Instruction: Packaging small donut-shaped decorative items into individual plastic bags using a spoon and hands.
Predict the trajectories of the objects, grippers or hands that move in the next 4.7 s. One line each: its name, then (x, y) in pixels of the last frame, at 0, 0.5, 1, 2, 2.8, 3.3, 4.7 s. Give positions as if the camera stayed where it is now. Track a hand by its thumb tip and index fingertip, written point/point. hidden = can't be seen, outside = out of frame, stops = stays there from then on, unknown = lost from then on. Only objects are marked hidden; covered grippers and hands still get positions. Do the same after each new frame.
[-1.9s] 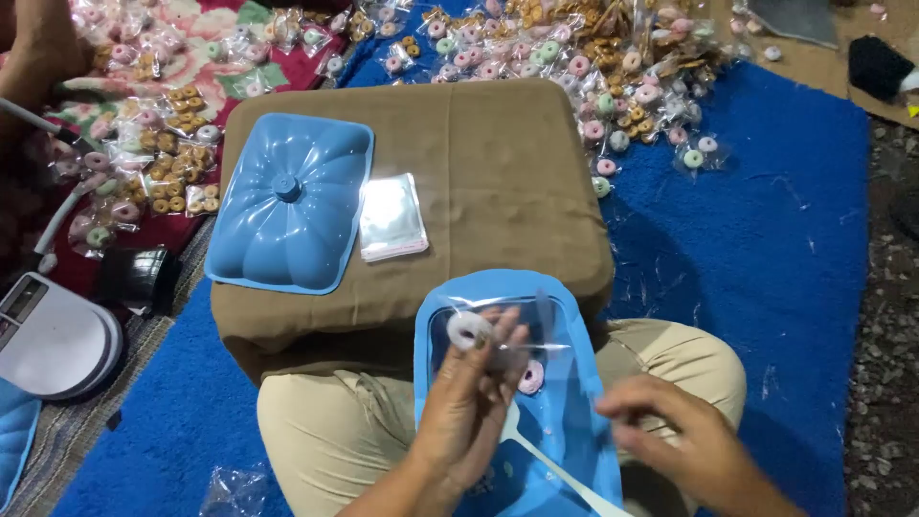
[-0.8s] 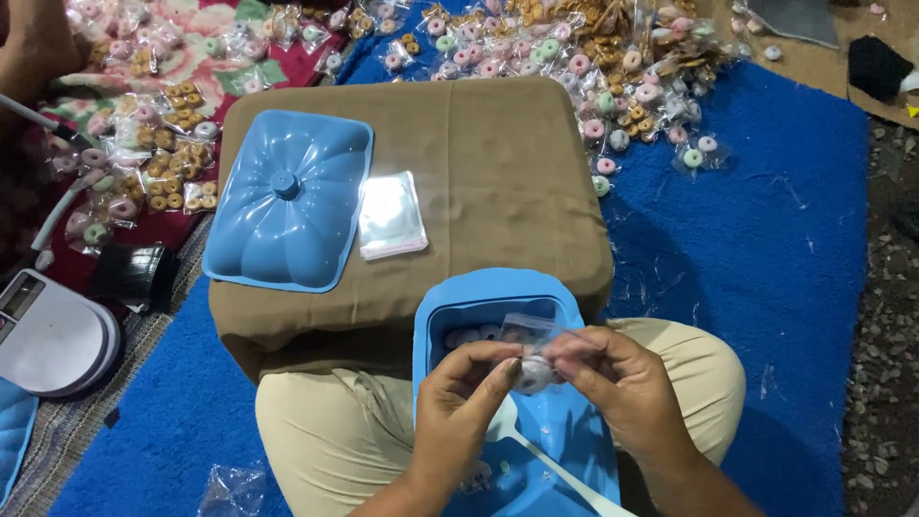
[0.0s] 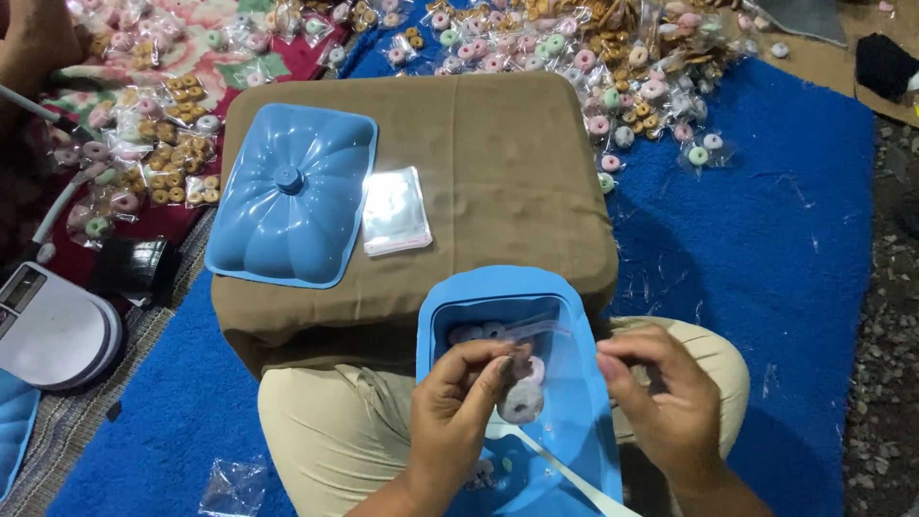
white mini donut in clear bag: (521, 395) (528, 414) (508, 389) (501, 384) (519, 403) (545, 451) (558, 45)
left hand: (503, 364)/(514, 348) (523, 391)/(527, 355) (471, 367)/(469, 324) (473, 364)/(477, 328) (487, 375)/(497, 346) (492, 423)/(526, 411) (400, 408)/(407, 382)
right hand: (600, 360)/(604, 349) (533, 361)/(532, 350) (711, 275)/(708, 274) (642, 357)/(629, 351) (563, 371)/(565, 367) (592, 409)/(565, 414) (601, 86)/(619, 49)

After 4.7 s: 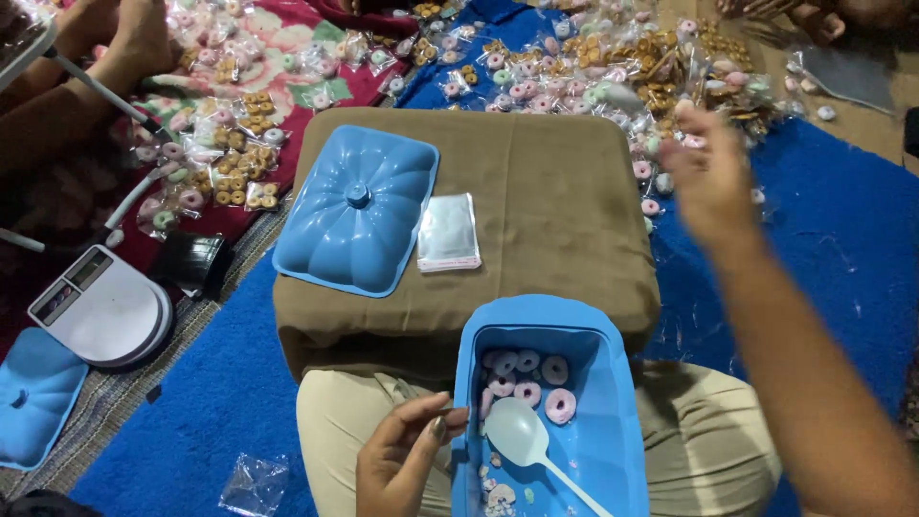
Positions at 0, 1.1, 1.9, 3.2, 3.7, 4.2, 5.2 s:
white plastic spoon: (549, 464) (549, 464) (549, 464) (617, 426) (634, 400) (685, 422) (712, 425)
pink mini donut: (560, 406) (560, 406) (560, 406) (550, 388) (530, 357) (558, 389) (546, 398)
small clear plastic bag: (448, 231) (514, 321) (500, 375) (483, 363) (495, 371) (518, 377) (546, 390)
left hand: (439, 423)/(446, 399) (464, 402)/(449, 344) (481, 399)/(473, 363) (468, 377)/(455, 351) (480, 386)/(472, 361) (513, 392)/(505, 364) (531, 389)/(534, 370)
right hand: (661, 139)/(680, 108) (528, 333)/(519, 307) outside/(624, 511) (684, 464)/(669, 453) (742, 446)/(722, 433) (836, 461)/(803, 448) outside

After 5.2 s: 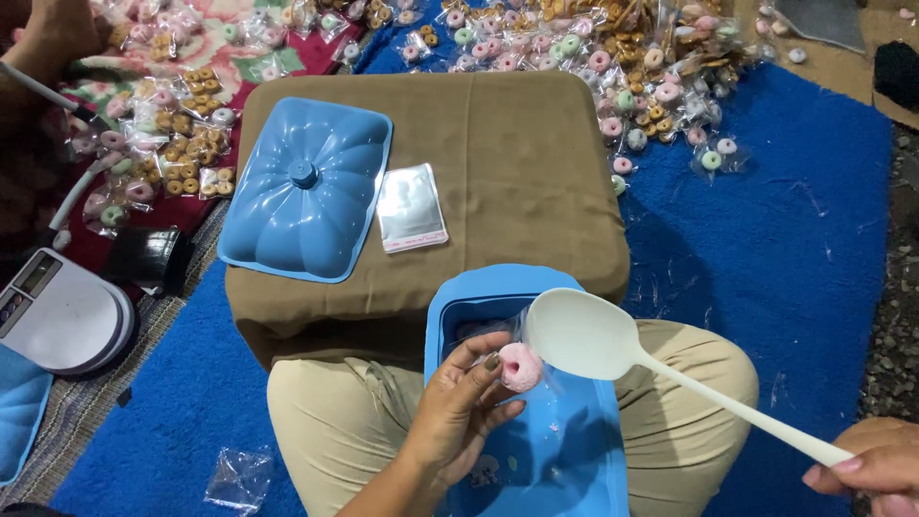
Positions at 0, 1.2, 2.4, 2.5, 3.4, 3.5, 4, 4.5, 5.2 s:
white plastic spoon: (682, 379) (589, 433) stops
pink mini donut: (518, 366) (525, 400) (552, 353) (556, 350) (550, 386) (552, 389) (545, 388) (535, 371) (552, 377)
small clear plastic bag: (514, 359) (546, 381) (568, 330) (570, 325) (558, 360) (560, 363) (551, 370) (539, 344) (552, 348)
left hand: (499, 359)/(504, 339) (546, 372)/(554, 331) (541, 343)/(546, 314) (543, 345)/(551, 327) (533, 353)/(541, 326) (534, 358)/(544, 328) (539, 368)/(554, 335) (501, 344)/(505, 302) (525, 352)/(530, 311)
right hand: (849, 494)/(833, 464) (614, 402)/(600, 355) (574, 376)/(587, 351) (575, 370)/(586, 359) (634, 361)/(641, 348) (585, 359)/(589, 341) (577, 336)/(576, 331) (690, 332)/(676, 314) (598, 359)/(601, 353)

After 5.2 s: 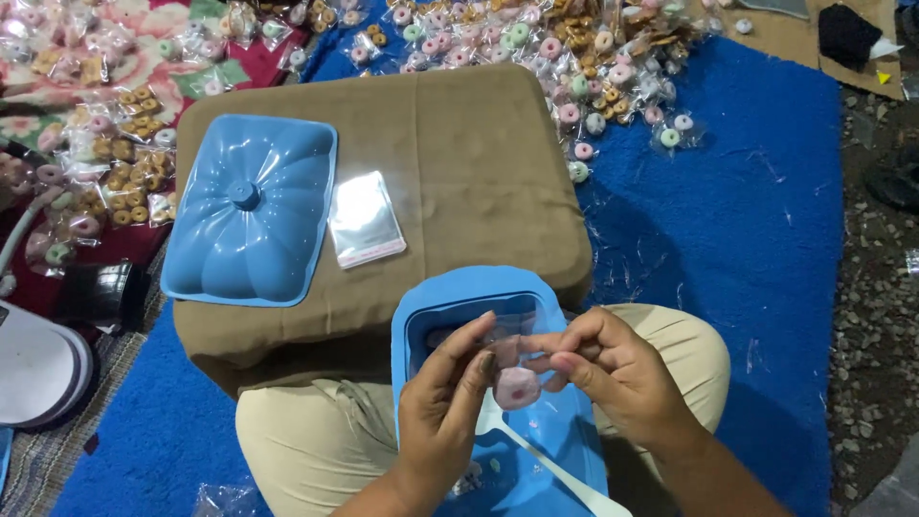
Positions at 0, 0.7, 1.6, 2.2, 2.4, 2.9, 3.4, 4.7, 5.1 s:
white plastic spoon: (527, 448) (527, 448) (527, 448) (527, 448) (527, 448) (527, 448) (527, 448) (519, 438) (559, 419)
pink mini donut: (515, 386) (530, 407) (540, 440) (547, 433) (562, 192) hidden hidden hidden hidden
small clear plastic bag: (514, 355) (527, 383) (538, 429) (544, 425) (562, 189) hidden hidden hidden hidden
small clear plastic bag: hidden hidden hidden hidden hidden (362, 216) (428, 247) (382, 363) (393, 363)
left hand: (486, 363)/(488, 320) (498, 382)/(502, 343) (495, 408)/(501, 364) (476, 422)/(470, 365) (386, 409)/(383, 366) (390, 409)/(396, 378) (385, 389)/(373, 344) (361, 389)/(348, 364) (367, 392)/(358, 366)
right hand: (560, 361)/(565, 354) (574, 369)/(546, 329) (602, 414)/(555, 410) (565, 393)/(547, 390) (589, 170)/(577, 168) (379, 228)/(378, 211) (439, 239)/(424, 248) (634, 513)/(593, 501) (621, 432)/(607, 428)

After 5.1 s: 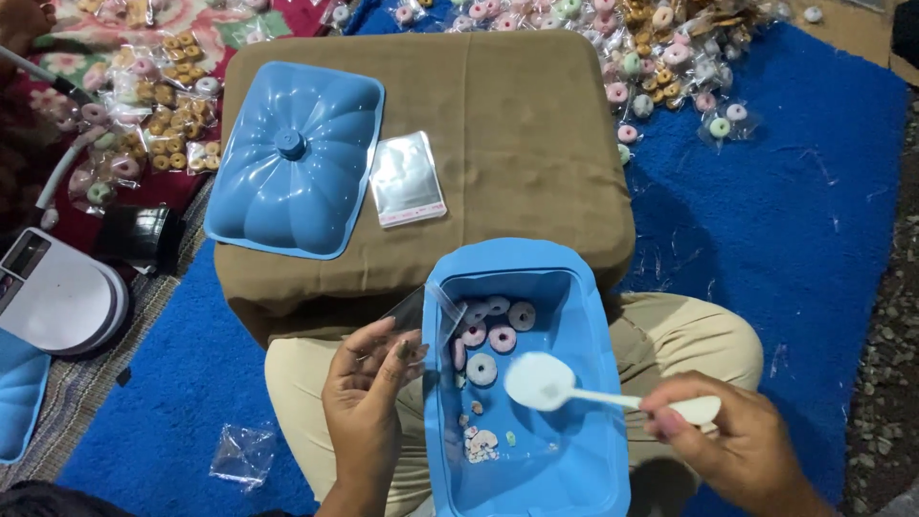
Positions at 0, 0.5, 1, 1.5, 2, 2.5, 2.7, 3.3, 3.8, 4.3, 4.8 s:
white plastic spoon: (592, 396) (559, 378) (644, 340) (672, 335) (678, 359) (691, 357) (693, 354) (703, 356) (676, 369) (711, 333) (553, 447)
small clear plastic bag: (428, 325) (440, 320) (458, 322) (480, 335) (492, 334) (499, 331) (497, 334) (511, 336) (525, 333) (497, 313) (556, 353)
white mini donut: (481, 369) (481, 358) (532, 311) (538, 320) (529, 330) (534, 343) (540, 357) (550, 351) (516, 341) (479, 331) (537, 358)
left hand: (402, 350)/(393, 325) (415, 342)/(406, 315) (434, 338)/(429, 311) (455, 343)/(455, 320) (486, 346)/(488, 316) (494, 348)/(490, 322) (491, 349)/(483, 329) (503, 353)/(496, 332) (506, 349)/(504, 321) (479, 332)/(480, 304) (534, 356)/(555, 308)
right hand: (653, 416)/(638, 411) (633, 401)/(614, 394) (778, 380)/(753, 364) (822, 364)/(788, 350) (838, 416)/(798, 400) (898, 409)/(851, 392) (869, 367)/(825, 357) (889, 392)/(846, 374) (845, 491)/(816, 476) (858, 431)/(860, 404) (639, 378)/(618, 332)

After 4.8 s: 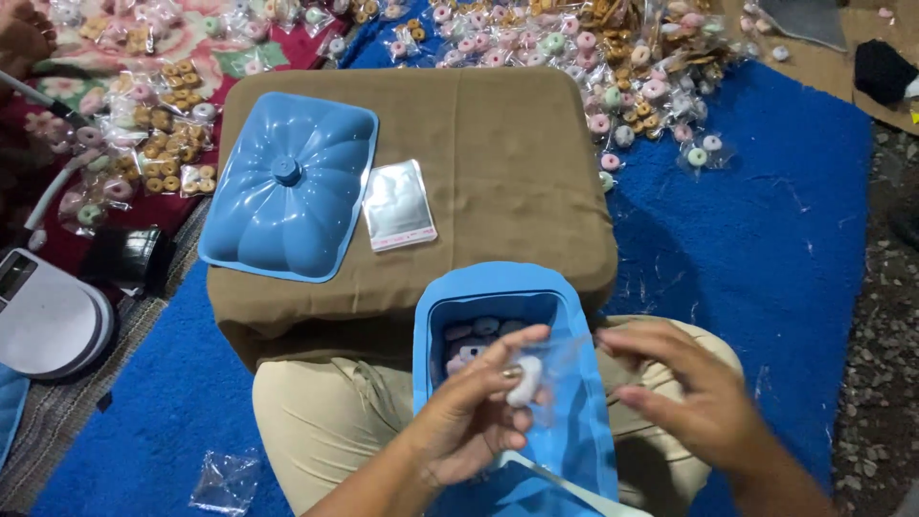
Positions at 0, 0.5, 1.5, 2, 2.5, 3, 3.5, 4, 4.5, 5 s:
small clear plastic bag: (543, 373) (548, 350) (533, 403) (517, 373) (527, 367) (535, 382) (552, 446) (551, 442) (550, 416) (574, 188)
white mini donut: (524, 379) (539, 377) (533, 417) (510, 403) (522, 391) (537, 413) (555, 459) (552, 454) (543, 427) (577, 189)
left hand: (522, 377)/(542, 329) (529, 375)/(529, 346) (530, 396)/(527, 349) (491, 380)/(482, 336) (504, 375)/(497, 338) (501, 380)/(507, 346) (510, 414)/(530, 398) (497, 402)/(516, 377) (527, 416)/(517, 369) (436, 414)/(443, 378)
right hand: (623, 398)/(602, 352) (563, 363)/(556, 357) (530, 361)/(532, 344) (772, 315)/(753, 303) (642, 350)/(626, 332) (575, 379)/(576, 373) (613, 425)/(572, 415) (613, 423)/(566, 422) (615, 427)/(581, 374) (610, 174)/(592, 162)

